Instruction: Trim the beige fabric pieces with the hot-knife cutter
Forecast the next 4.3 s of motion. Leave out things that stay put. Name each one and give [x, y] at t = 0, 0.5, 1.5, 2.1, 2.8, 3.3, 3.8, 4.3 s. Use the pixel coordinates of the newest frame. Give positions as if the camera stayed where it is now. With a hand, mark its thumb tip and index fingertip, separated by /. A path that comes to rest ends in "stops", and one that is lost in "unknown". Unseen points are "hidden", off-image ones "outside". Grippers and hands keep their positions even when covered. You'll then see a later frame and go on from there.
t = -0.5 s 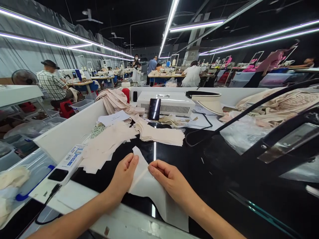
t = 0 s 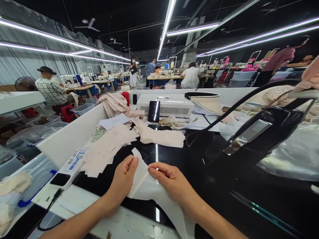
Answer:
beige fabric piece with a seam: [154, 188] [155, 158] [160, 137] [163, 136] stops
left hand: [140, 156]/[131, 170] [141, 131]/[133, 142] unknown
right hand: [147, 167]/[145, 175] [155, 154]/[164, 164] [170, 132]/[172, 130] [171, 134]/[166, 129] [163, 142]/[162, 136] [159, 153]/[154, 146] [158, 166]/[151, 158] [156, 168]/[149, 162]

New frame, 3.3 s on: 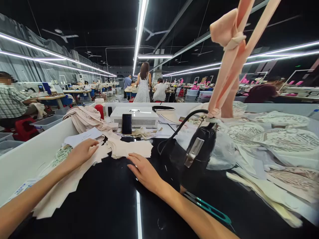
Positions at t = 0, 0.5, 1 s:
left hand: [98, 146]/[99, 145] [79, 157]/[78, 161] [81, 154]/[80, 151]
right hand: [129, 165]/[125, 158] [127, 179]/[121, 172] [126, 182]/[119, 177]

